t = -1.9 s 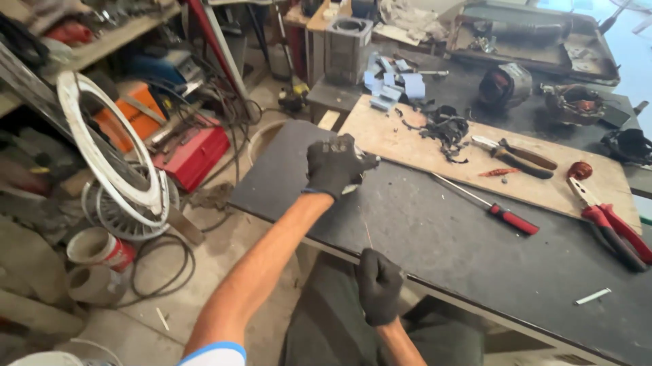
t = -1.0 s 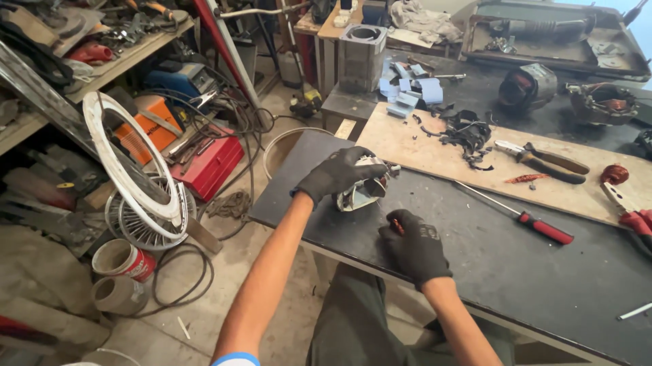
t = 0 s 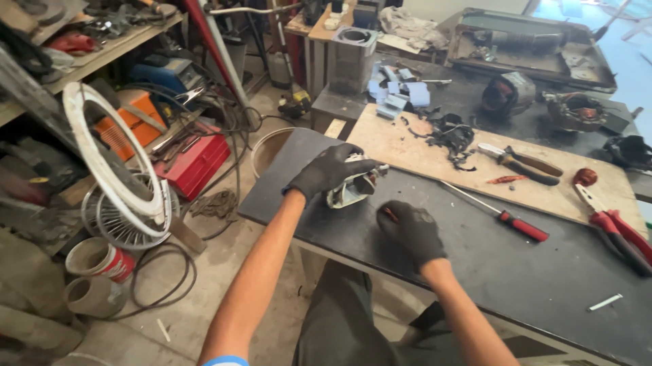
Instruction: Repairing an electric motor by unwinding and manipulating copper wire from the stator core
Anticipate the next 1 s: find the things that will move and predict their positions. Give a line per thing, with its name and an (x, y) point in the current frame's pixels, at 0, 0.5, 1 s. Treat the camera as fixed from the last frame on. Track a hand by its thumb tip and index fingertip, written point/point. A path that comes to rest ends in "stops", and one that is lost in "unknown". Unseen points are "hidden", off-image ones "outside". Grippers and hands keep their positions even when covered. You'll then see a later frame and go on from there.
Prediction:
left hand: (378, 163)/(364, 152) (372, 156)/(351, 168) (374, 157)/(357, 165)
right hand: (375, 217)/(379, 210) (365, 284)/(366, 279) unknown

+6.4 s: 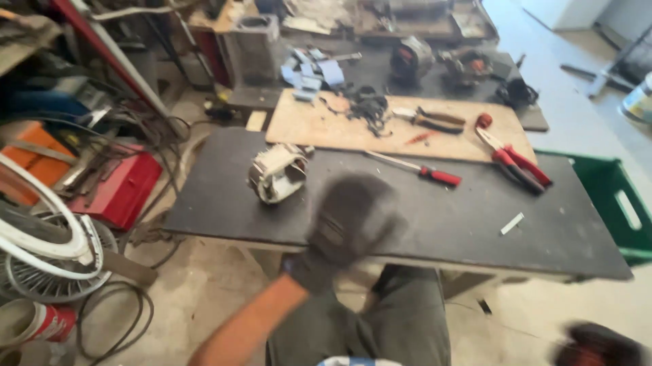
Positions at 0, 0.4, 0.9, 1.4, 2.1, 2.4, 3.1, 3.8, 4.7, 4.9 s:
wound copper wire bundle: hidden (454, 313) (392, 313) (389, 317) (396, 316) (393, 313) (383, 336) (384, 334) (341, 231) (337, 237)
left hand: (388, 221)/(385, 188) (421, 327)/(424, 312) (364, 351)/(377, 352) (371, 326)/(372, 333) (377, 320)/(389, 321) (379, 345)/(385, 340) (353, 318)/(370, 324) (356, 303)/(372, 298) (322, 233)/(324, 222) (319, 229)/(321, 217)
right hand: (519, 362)/(519, 331) (445, 317)/(436, 281) (401, 330)/(380, 300) (390, 337)/(392, 307) (404, 333)/(396, 312) (399, 327)/(393, 301) (400, 339)/(390, 314) (400, 341)/(390, 315) (341, 240)/(345, 222) (334, 241)/(338, 227)

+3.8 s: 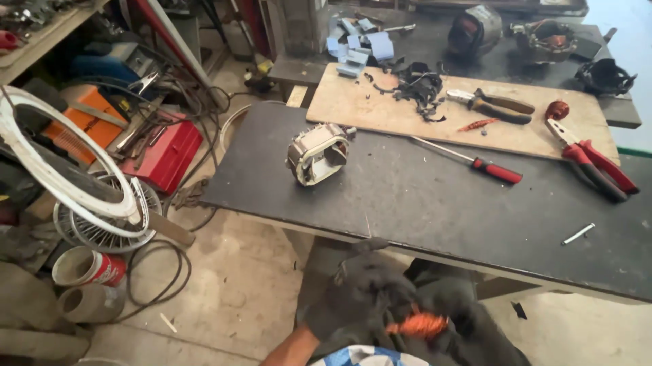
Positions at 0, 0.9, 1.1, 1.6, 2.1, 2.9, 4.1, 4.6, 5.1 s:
motor stator core with white frame: (319, 155) (319, 155) (319, 155) (319, 155) (319, 155) (332, 149) (329, 152) stops
wound copper wire bundle: (419, 325) (382, 214) (378, 220) (363, 218) (377, 219) (387, 231) hidden hidden hidden
left hand: (396, 293)/(414, 290) (362, 214)/(366, 203) (359, 209)/(363, 198) (347, 220)/(351, 211) (350, 131)/(330, 119) (359, 139)/(329, 127) (358, 128)/(325, 129) (358, 131)/(341, 137) (356, 121)/(329, 127)
right hand: (436, 336)/(427, 307) (381, 223)/(387, 205) (374, 224)/(380, 209) (361, 233)/(364, 208) (365, 215)/(356, 213) (362, 213)/(370, 207) unknown

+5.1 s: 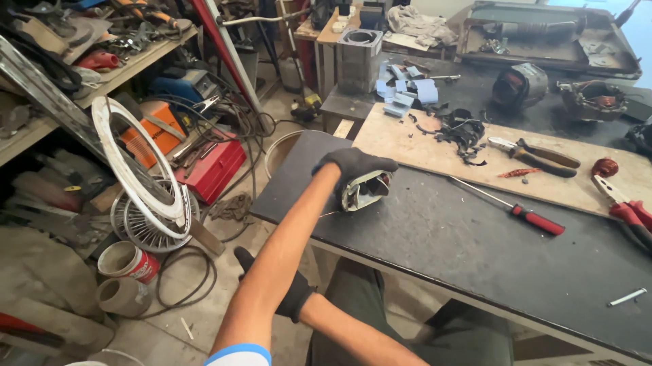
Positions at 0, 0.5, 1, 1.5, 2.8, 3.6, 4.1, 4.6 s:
wound copper wire bundle: hidden hidden (307, 307) (314, 304) (345, 313) (373, 280) hidden hidden
left hand: (395, 159)/(368, 162) (390, 158)/(370, 168) (372, 168)/(390, 167) (391, 167)/(373, 137) (361, 164)/(367, 161) (362, 146)/(359, 154) (323, 121)/(345, 104) (401, 165)/(376, 168)
right hand: outside (297, 314)/(306, 276) (303, 311)/(311, 274) (309, 307)/(314, 274) (334, 310)/(333, 290) (359, 273)/(357, 264) (398, 268)/(393, 281) outside

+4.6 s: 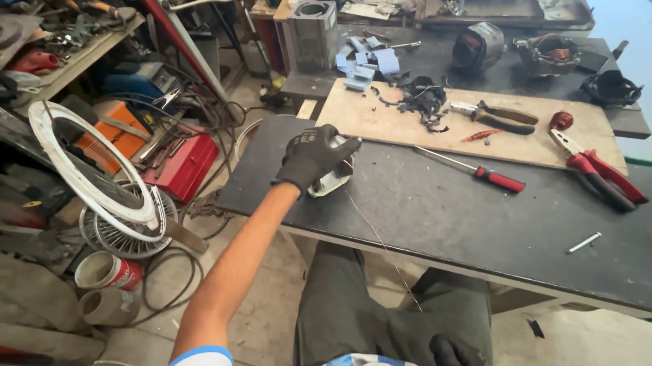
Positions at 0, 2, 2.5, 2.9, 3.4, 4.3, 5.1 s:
wound copper wire bundle: hidden (433, 365) (415, 327) (401, 345) (404, 307) (394, 336) (399, 319)
left hand: (359, 142)/(337, 147) outside/(450, 338) (384, 352)/(390, 354) (386, 313)/(395, 304) (387, 339)/(391, 331) (379, 320)/(386, 318) (384, 291)/(387, 292)
right hand: (439, 344)/(431, 345) outside/(431, 339) (414, 340)/(407, 316) (400, 355)/(394, 322) (392, 318)/(397, 301) (401, 346)/(387, 319) (402, 323)/(393, 297)

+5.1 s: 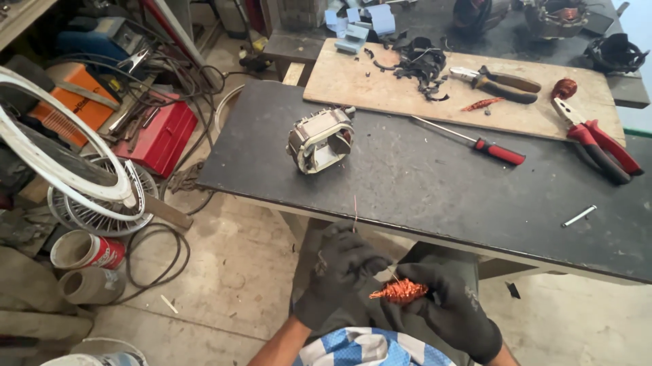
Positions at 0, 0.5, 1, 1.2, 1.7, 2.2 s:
wound copper wire bundle: (400, 292) (392, 240) (373, 219) (386, 180) (368, 197) (357, 198)
left hand: (386, 265)/(389, 266) (365, 242)/(376, 247) (361, 217)/(367, 207) (366, 210)/(371, 194) (362, 199)/(353, 178) (335, 197)/(333, 204)
right hand: (404, 295)/(395, 270) (391, 256)/(405, 230) (379, 229)/(384, 218) (381, 182)/(394, 176) (375, 196)/(380, 186) (377, 207)/(362, 191)

